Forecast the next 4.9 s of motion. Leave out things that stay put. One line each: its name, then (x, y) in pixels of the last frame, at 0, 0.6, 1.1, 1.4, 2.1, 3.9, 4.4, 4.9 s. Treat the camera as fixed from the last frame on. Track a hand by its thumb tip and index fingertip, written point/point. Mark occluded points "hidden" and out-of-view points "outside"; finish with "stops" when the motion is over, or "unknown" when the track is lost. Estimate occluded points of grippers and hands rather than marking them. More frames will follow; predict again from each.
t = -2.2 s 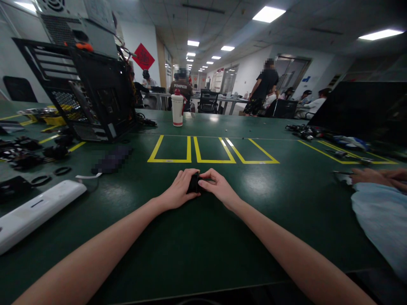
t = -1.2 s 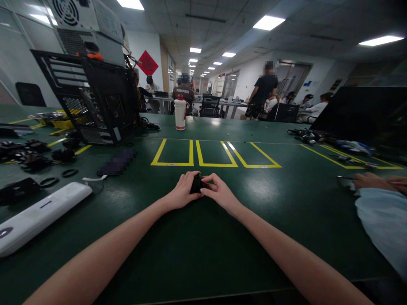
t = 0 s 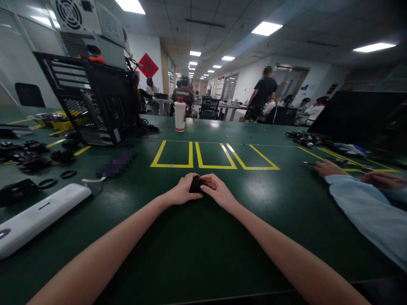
small black plastic part: (195, 184) (196, 184) (196, 184) (196, 184) (195, 185) hidden hidden (137, 224)
right hand: (203, 187)/(201, 179) (203, 190)/(200, 178) (204, 191)/(201, 182) (205, 194)/(201, 181) (206, 194)/(206, 178) (261, 221)/(259, 211) (254, 222)/(251, 215) (233, 220)/(226, 215)

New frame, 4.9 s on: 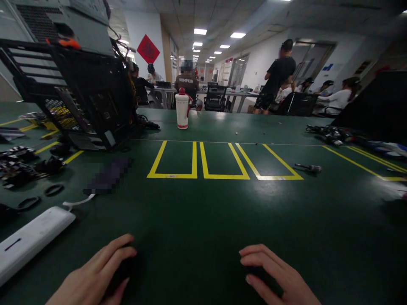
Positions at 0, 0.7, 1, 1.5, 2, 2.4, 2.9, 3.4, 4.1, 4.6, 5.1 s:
small black plastic part: (121, 273) (193, 210) (193, 211) (194, 211) (194, 212) (195, 221) stops
left hand: (133, 267)/(146, 247) (200, 225)/(199, 196) (196, 223)/(199, 198) (200, 229)/(202, 195) (200, 230)/(203, 197) (199, 235)/(204, 205) (197, 235)/(201, 206) stops
right hand: (249, 276)/(239, 265) (205, 217)/(202, 202) (203, 218)/(200, 203) (203, 218)/(199, 204) (202, 219)/(200, 204) (201, 233)/(201, 212) (199, 235)/(198, 213) (200, 229)/(198, 214) (201, 233)/(198, 226) (200, 231)/(198, 211) (199, 233)/(197, 212)

